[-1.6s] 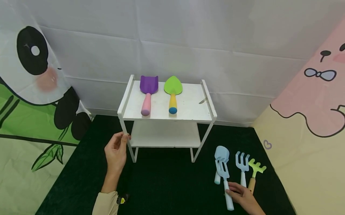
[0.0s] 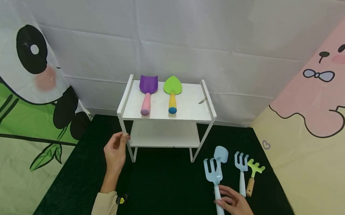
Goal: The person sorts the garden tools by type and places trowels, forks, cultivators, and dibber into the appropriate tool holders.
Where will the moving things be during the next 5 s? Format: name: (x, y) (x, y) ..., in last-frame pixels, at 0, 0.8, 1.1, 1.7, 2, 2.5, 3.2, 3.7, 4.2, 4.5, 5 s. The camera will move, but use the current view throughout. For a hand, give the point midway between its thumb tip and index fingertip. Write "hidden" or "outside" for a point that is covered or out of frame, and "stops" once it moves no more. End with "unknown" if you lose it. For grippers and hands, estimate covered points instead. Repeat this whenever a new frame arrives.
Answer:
light blue garden fork: (217, 189) (203, 181) (197, 176) (191, 165) (187, 157) (179, 149) (169, 141) (164, 137) (160, 135) (158, 132) (153, 130)
right hand: (213, 191) (201, 186) (195, 180) (189, 169) (185, 161) (177, 154) (167, 144) (161, 138) (157, 136) (155, 133) (149, 130)

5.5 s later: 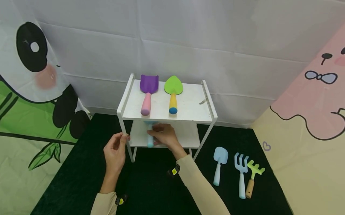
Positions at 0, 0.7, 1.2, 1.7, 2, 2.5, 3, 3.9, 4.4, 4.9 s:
right hand: (146, 129) (143, 126) (146, 127) (150, 132) (153, 135) (158, 143) (166, 150) (182, 161) (191, 165) (201, 168)

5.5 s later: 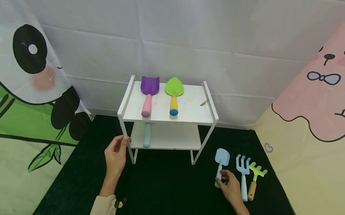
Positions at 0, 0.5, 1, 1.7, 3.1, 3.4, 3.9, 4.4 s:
light blue trowel: (220, 167) (220, 167) (221, 169) (223, 171) (226, 170) (225, 170) (224, 169) (217, 165)
right hand: (213, 174) (215, 175) (217, 177) (219, 179) (223, 184) (222, 183) (222, 184) (218, 180)

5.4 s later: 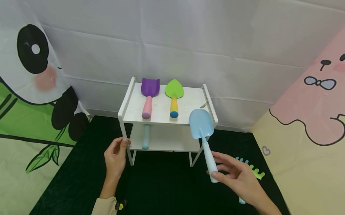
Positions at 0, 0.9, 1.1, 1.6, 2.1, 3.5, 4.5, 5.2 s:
light blue trowel: (205, 145) (201, 119) (201, 116) (200, 112) (198, 106) (194, 100) stops
right hand: (208, 162) (204, 132) (203, 126) (200, 119) (197, 112) (191, 106) (202, 108) (216, 121)

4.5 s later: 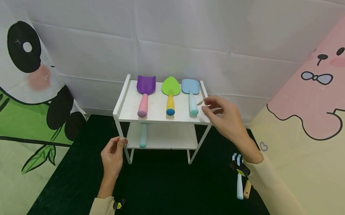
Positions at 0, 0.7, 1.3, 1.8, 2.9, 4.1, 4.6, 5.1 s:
right hand: (199, 105) (213, 118) (216, 135) (218, 146) (219, 163) (234, 176) (234, 178) (233, 181)

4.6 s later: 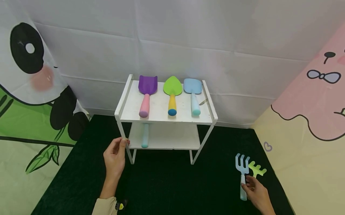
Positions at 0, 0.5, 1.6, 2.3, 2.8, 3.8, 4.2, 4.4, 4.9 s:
light blue garden fork: (243, 176) (243, 176) (238, 176) (236, 176) (233, 178) (221, 185) (217, 185) (214, 184) (206, 179)
right hand: (238, 179) (236, 182) (232, 181) (230, 181) (228, 184) (218, 190) (214, 191) (211, 190) (203, 185)

